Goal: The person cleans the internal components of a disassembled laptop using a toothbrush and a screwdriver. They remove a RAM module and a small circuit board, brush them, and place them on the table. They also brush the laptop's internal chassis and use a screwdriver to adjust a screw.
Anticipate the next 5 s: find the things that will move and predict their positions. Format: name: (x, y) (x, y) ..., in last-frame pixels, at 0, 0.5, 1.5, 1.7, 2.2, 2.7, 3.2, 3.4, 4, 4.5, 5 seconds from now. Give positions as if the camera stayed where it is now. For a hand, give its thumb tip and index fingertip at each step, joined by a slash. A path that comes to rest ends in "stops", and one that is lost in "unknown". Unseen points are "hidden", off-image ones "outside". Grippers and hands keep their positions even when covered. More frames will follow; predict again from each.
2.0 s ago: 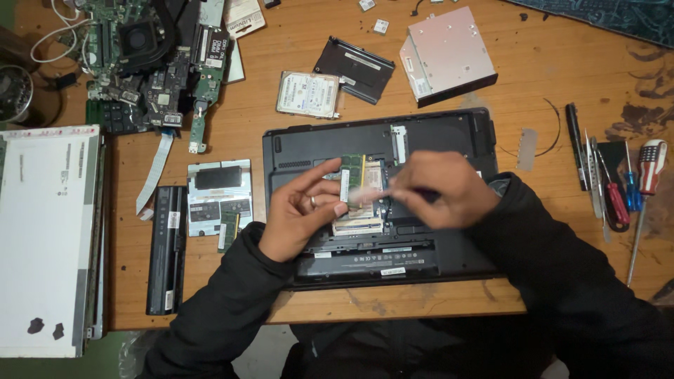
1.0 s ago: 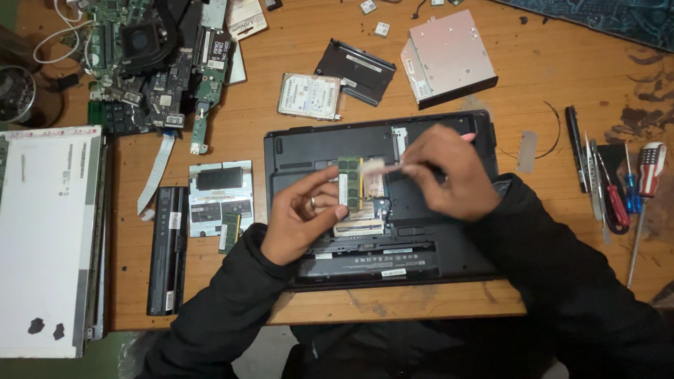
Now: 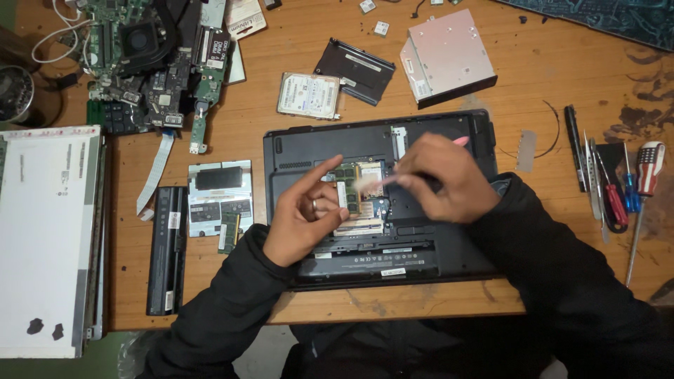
pink and white toothbrush: (415, 171) (403, 191) (417, 161) (411, 174) (426, 142) (423, 144) (421, 139) (423, 146) (421, 147) (423, 143) (520, 156)
green RAM module: (349, 189) (348, 190) (348, 192) (348, 192) (180, 160) (226, 219) stops
left hand: (344, 215)/(339, 156) (345, 215)/(340, 158) (342, 217)/(340, 162) (343, 219)/(342, 163) (187, 190)/(153, 136) (196, 179)/(194, 165) (348, 202)/(354, 192) (375, 200)/(381, 194) (367, 239)/(369, 233) (386, 269)/(383, 262) (386, 239)/(390, 231)
right hand: (400, 183)/(402, 179) (395, 209)/(396, 202) (397, 175)/(402, 170) (396, 190)/(402, 183) (415, 147)/(421, 141) (414, 145)/(420, 141) (409, 141)/(413, 134) (405, 144)/(408, 138) (409, 150)/(413, 145) (411, 145)/(412, 140) (533, 127)/(547, 118)

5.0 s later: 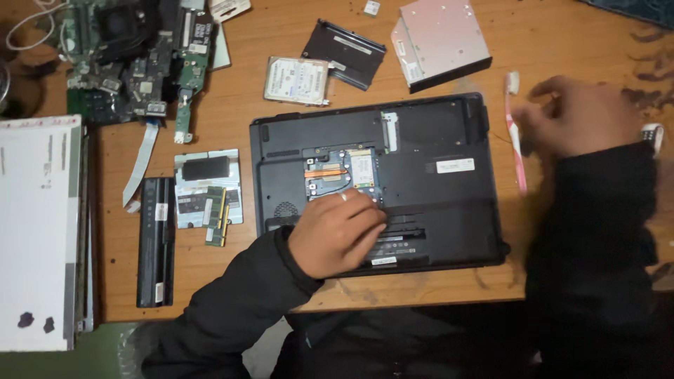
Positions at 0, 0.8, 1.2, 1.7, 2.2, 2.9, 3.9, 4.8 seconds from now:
stars-and-stripes screwdriver: (652, 147) (636, 176) (584, 162) (466, 131) (428, 155) (407, 157) (389, 161) (382, 176)
left hand: (377, 229)/(381, 221) (376, 215)/(374, 193) (358, 196)/(358, 175) (359, 209)/(363, 195) (354, 218)/(352, 210) (374, 189)/(383, 182) (374, 195)/(374, 184) (366, 191)/(367, 185)
right hand: (530, 110)/(545, 101) (631, 157)/(647, 175) outside (504, 122)/(468, 108) (437, 168)/(439, 137) (410, 159)/(403, 128) (377, 179)/(384, 158) (373, 189)/(377, 178)

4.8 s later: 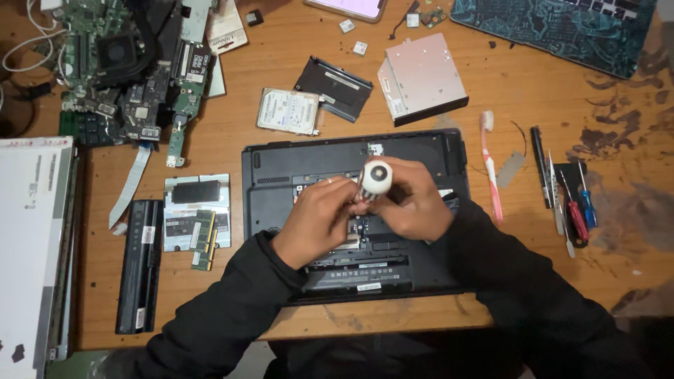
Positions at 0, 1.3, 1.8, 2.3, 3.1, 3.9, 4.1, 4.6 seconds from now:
stars-and-stripes screwdriver: (369, 192) (363, 179) (355, 177) (361, 182) (431, 122) (449, 121) (445, 119) (448, 111)
left hand: (354, 207)/(355, 201) (364, 212)/(359, 202) (365, 212)/(360, 202) (363, 207)/(355, 194) (350, 204)/(356, 196) (289, 172)/(283, 168) (99, 202)/(97, 204) (87, 278)/(83, 278)
right hand: (360, 205)/(364, 195) (361, 196)/(363, 177) (362, 201)/(360, 184) (364, 204)/(359, 192) (412, 149)/(397, 140) (422, 141)/(415, 137) (422, 137)/(416, 135) (423, 132)/(423, 131)

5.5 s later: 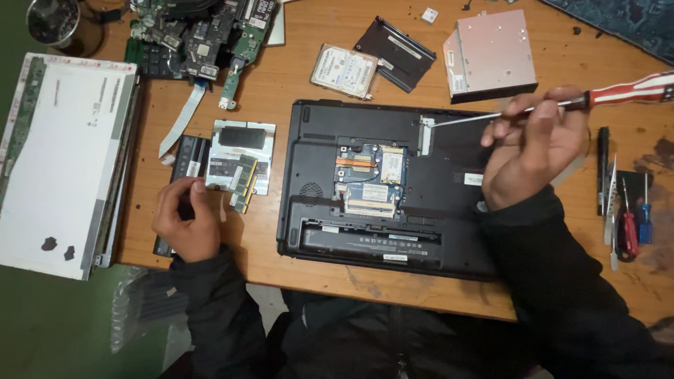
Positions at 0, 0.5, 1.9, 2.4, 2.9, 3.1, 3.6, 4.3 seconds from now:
stars-and-stripes screwdriver: (590, 99) (626, 90) (572, 79) (572, 97) (454, 177) (440, 179) (428, 126) (416, 139)
left hand: (197, 183)/(196, 181) (197, 185)/(195, 180) (421, 42)/(422, 38) (361, 105)/(363, 102) (374, 162)/(387, 155) (377, 172)/(391, 165) (384, 174)/(390, 168) (383, 178)/(388, 168)
right hand: (551, 104)/(548, 103) (593, 87)/(588, 85) (547, 77)/(542, 81) (528, 108)/(526, 104) (440, 183)/(429, 185) (445, 186)/(422, 184) (404, 147)/(404, 154) (398, 161)/(396, 161)

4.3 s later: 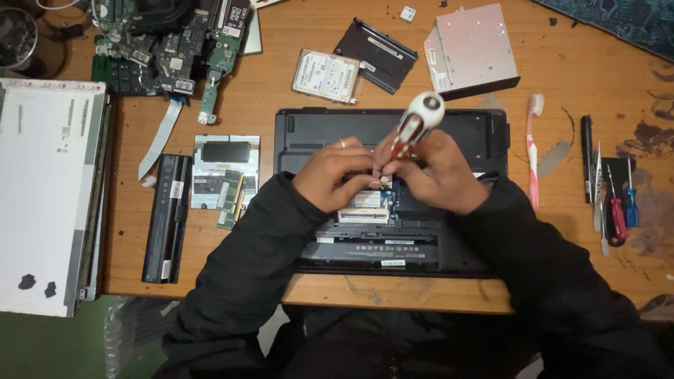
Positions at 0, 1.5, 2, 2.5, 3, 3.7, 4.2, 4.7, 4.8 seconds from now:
stars-and-stripes screwdriver: (403, 142) (401, 159) (406, 164) (404, 137) (466, 102) (552, 77) (566, 78) (583, 86) (579, 99)
left hand: (373, 182)/(377, 171) (388, 183)/(381, 171) (385, 184)/(372, 171) (388, 184)/(381, 157) (367, 178)/(379, 169) (381, 79)/(381, 73) (402, 25)/(407, 19) (342, 116)/(344, 110) (335, 124)/(334, 116)
right hand: (387, 166)/(385, 165) (389, 178)/(391, 166) (387, 179)/(389, 164) (393, 164)/(380, 157) (434, 132)/(417, 123) (499, 100)/(491, 89) (511, 97)/(504, 85) (535, 111)/(531, 107) (553, 127)/(548, 124)

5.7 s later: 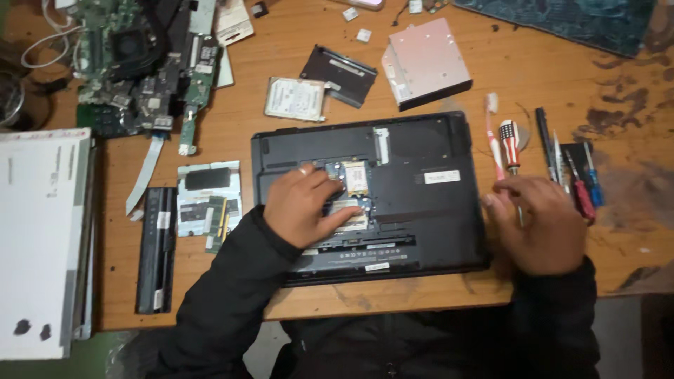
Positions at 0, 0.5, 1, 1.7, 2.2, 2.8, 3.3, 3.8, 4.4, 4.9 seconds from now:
stars-and-stripes screwdriver: (514, 168) (547, 172) (547, 172) (547, 172) (547, 172) (547, 172) (547, 172) (547, 172) (547, 172) hidden
small wireless card with white label: (356, 179) (356, 179) (356, 179) (358, 179) (358, 182) (360, 182) (362, 180) (363, 186) (366, 170) (357, 169)
left hand: (358, 212)/(340, 189) (353, 209)/(342, 189) (350, 200)/(341, 184) (349, 198)/(345, 176) (352, 204)/(349, 189) (354, 196)/(354, 184) (339, 198)/(354, 183) (360, 210)/(354, 173) (371, 187)/(375, 150) (358, 185)/(359, 150)
right hand: (494, 197)/(507, 190) (542, 233)/(549, 197) (444, 222)/(449, 196) (363, 204)/(362, 164) (363, 204)/(362, 170) (365, 207)/(361, 173) (370, 185)/(361, 160) (370, 189)/(365, 162) (384, 171)/(388, 150) (487, 132)/(517, 140)

